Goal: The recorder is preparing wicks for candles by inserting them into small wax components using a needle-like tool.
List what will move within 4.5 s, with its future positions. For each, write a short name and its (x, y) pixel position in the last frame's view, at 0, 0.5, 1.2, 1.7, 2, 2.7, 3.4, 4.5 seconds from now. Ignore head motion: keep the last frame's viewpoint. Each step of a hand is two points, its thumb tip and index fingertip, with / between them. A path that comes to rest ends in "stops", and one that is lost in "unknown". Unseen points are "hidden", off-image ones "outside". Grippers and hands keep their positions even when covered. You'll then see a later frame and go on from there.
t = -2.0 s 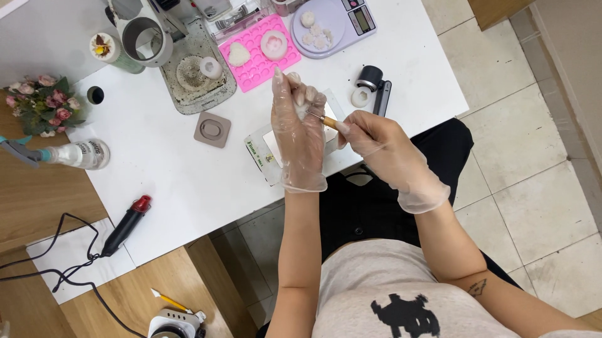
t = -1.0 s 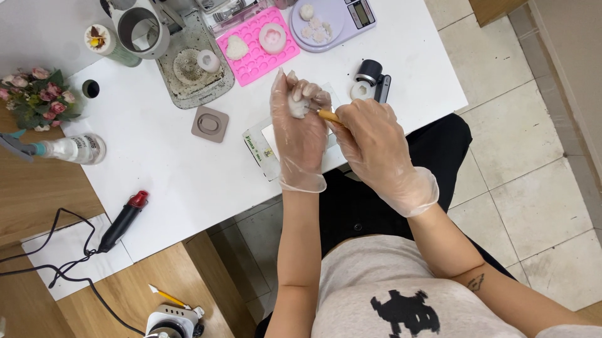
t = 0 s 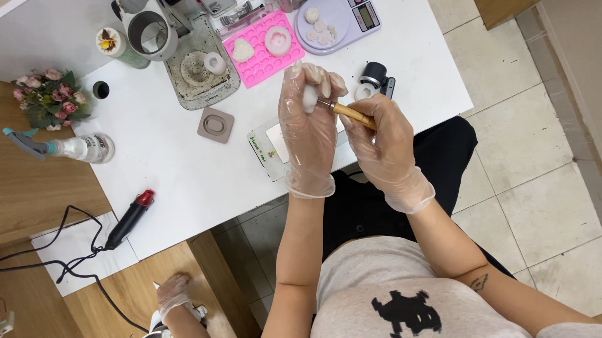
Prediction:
wooden-handled awl: (338, 108) (340, 112) (342, 113) (338, 113) (354, 117) (343, 124) (333, 128) (348, 135)
small white molded wax candle: (309, 98) (319, 101) (323, 103) (325, 105) (323, 101) (314, 113) (305, 116) (312, 114)
left hand: (289, 73)/(311, 89) (299, 76)/(321, 91) (309, 77)/(325, 95) (317, 85)/(330, 94) (339, 82)/(336, 80) (335, 89)/(330, 105) (323, 96)/(323, 106) (332, 108)/(332, 112)
right hand: (342, 117)/(354, 109) (346, 116)/(348, 122) (339, 117)/(350, 117) (335, 117)/(344, 116) (348, 118)/(354, 117) (341, 132)/(345, 122) (338, 136)/(347, 132) (357, 124)/(355, 145)

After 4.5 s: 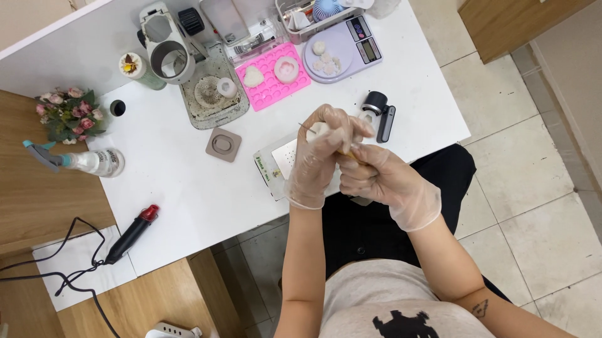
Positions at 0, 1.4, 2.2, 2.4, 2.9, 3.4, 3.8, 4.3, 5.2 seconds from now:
wooden-handled awl: (351, 153) (357, 147) (348, 152) (345, 154) hidden hidden hidden hidden (356, 128)
small white molded wax candle: (318, 132) (323, 119) (319, 122) (317, 121) (317, 125) (351, 117) (379, 116) (361, 117) (339, 115)
left hand: (336, 127)/(336, 131) (350, 106)/(342, 127) (346, 116)/(340, 136) (340, 113)/(339, 134) (345, 112)/(344, 135) (375, 107)/(371, 134) (417, 107)/(404, 134) (399, 108)/(387, 131) (341, 85)/(328, 116)
right hand: (359, 143)/(358, 162) (365, 133)/(355, 156) (355, 148)/(347, 164) (344, 156)/(350, 157) (355, 147)/(350, 156) (388, 145)/(377, 157) (400, 151)/(392, 161) (389, 152)/(386, 163) (358, 140)/(372, 142)

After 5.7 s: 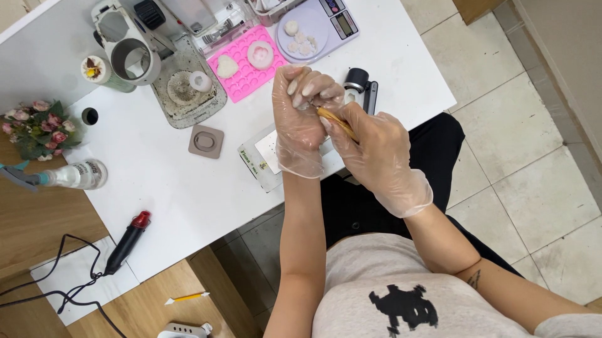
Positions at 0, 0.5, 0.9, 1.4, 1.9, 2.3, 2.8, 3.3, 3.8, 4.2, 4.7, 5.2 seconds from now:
wooden-handled awl: (322, 112) (321, 115) (348, 118) (362, 113) (408, 101) (377, 127) (372, 126) (368, 121) (373, 118) (349, 132) (355, 133) (358, 136)
small white molded wax candle: (302, 99) (296, 101) (250, 95) (275, 80) (312, 92) (313, 94) (322, 97) (320, 94) (318, 90) (332, 103) (351, 120) (372, 139)
left hand: (296, 64)/(287, 98) (286, 64)/(278, 98) (231, 75)/(240, 84) (254, 69)/(269, 54) (340, 90)/(320, 64) (341, 90)/(320, 59) (344, 93)/(332, 63) (339, 107)/(334, 64) (335, 100)/(312, 47) (279, 83)/(303, 105) (315, 76)/(322, 105) (431, 114)/(409, 117)
right hand: (326, 123)/(339, 121) (323, 124)/(343, 131) (351, 124)/(363, 130) (369, 120)/(377, 129) (417, 110)/(415, 96) (384, 130)/(383, 117) (382, 131)/(378, 117) (374, 128)/(375, 115) (378, 124)/(376, 110) (350, 141)/(351, 122) (356, 142)/(361, 124) (387, 134)/(374, 109)

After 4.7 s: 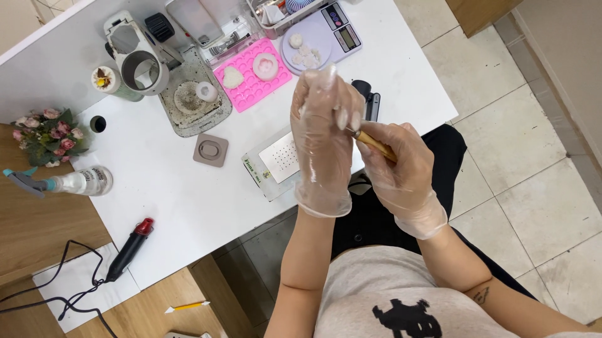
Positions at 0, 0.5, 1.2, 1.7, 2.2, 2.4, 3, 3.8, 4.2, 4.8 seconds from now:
wooden-handled awl: (360, 136) (364, 139) (369, 142) (372, 158) (375, 151) (372, 144) (374, 137) (370, 120) (373, 123) (389, 104)
small white molded wax candle: (358, 122) (378, 140) (334, 107) (328, 131) (333, 123) (329, 115) (332, 115) (336, 114) (345, 117) (339, 123)
left hand: (324, 79)/(330, 108) (436, 115)/(414, 119) (376, 76)/(358, 95) (377, 118)/(341, 134) (374, 111)/(347, 128) (359, 98)/(349, 109) (337, 84)/(344, 120) (329, 84)/(346, 114) (342, 88)/(355, 116) (339, 92)/(354, 121)
right hand: (362, 144)/(366, 127) (392, 136)/(378, 113) (365, 146)/(371, 146) (383, 152)/(376, 172) (383, 153)/(376, 166) (375, 149)/(371, 160) (367, 146)/(380, 144) (407, 127)/(400, 120) (390, 132)/(395, 126) (448, 57)/(422, 89)

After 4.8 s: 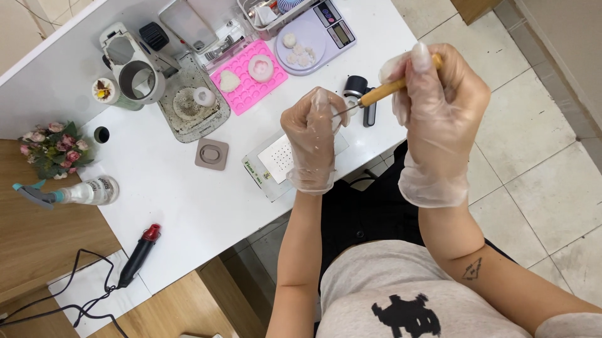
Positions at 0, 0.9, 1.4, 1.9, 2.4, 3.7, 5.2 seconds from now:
wooden-handled awl: (367, 100) (453, 141) (418, 155) (401, 151) (387, 149) hidden hidden
small white molded wax candle: (320, 122) (308, 132) (334, 149) (329, 134) (334, 128) (397, 144) (416, 167)
left hand: (321, 91)/(339, 118) (328, 122)/(310, 101) (338, 106)/(350, 154) (315, 99)/(346, 141) (320, 96)/(351, 132) (435, 140)/(420, 104) (464, 145)/(462, 136)
right hand: (419, 49)/(398, 83) (519, 121)/(506, 138) (525, 167)/(476, 142) (508, 182)/(479, 144) (466, 198)/(441, 144) (400, 130)/(401, 117) (436, 132)/(421, 130)

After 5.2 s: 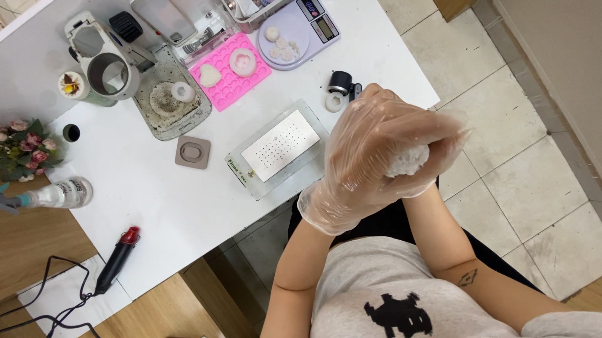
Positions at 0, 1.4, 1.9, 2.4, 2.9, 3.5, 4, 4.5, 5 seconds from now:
wooden-handled awl: hidden hidden hidden (374, 99) (385, 101) (387, 101) (388, 102) (380, 107) hidden
small white molded wax candle: (407, 161) (385, 115) (376, 112) (305, 69) (318, 74) (324, 74) (325, 73) (343, 85) (363, 105)
left hand: (455, 138)/(454, 128) (404, 92)/(387, 66) (420, 99)/(404, 70) (280, 56)/(307, 27) (288, 55)/(319, 31) (305, 62)/(322, 45) (305, 59)/(324, 43) (331, 66)/(347, 67) (387, 95)/(385, 92)
right hand: (425, 125)/(410, 123) (388, 97)/(368, 78) (403, 92)/(366, 71) (388, 101)/(377, 100) (377, 100)/(385, 91) (378, 99)/(388, 88) (379, 99)/(389, 89) (371, 104)/(376, 96) (390, 116)/(390, 122)

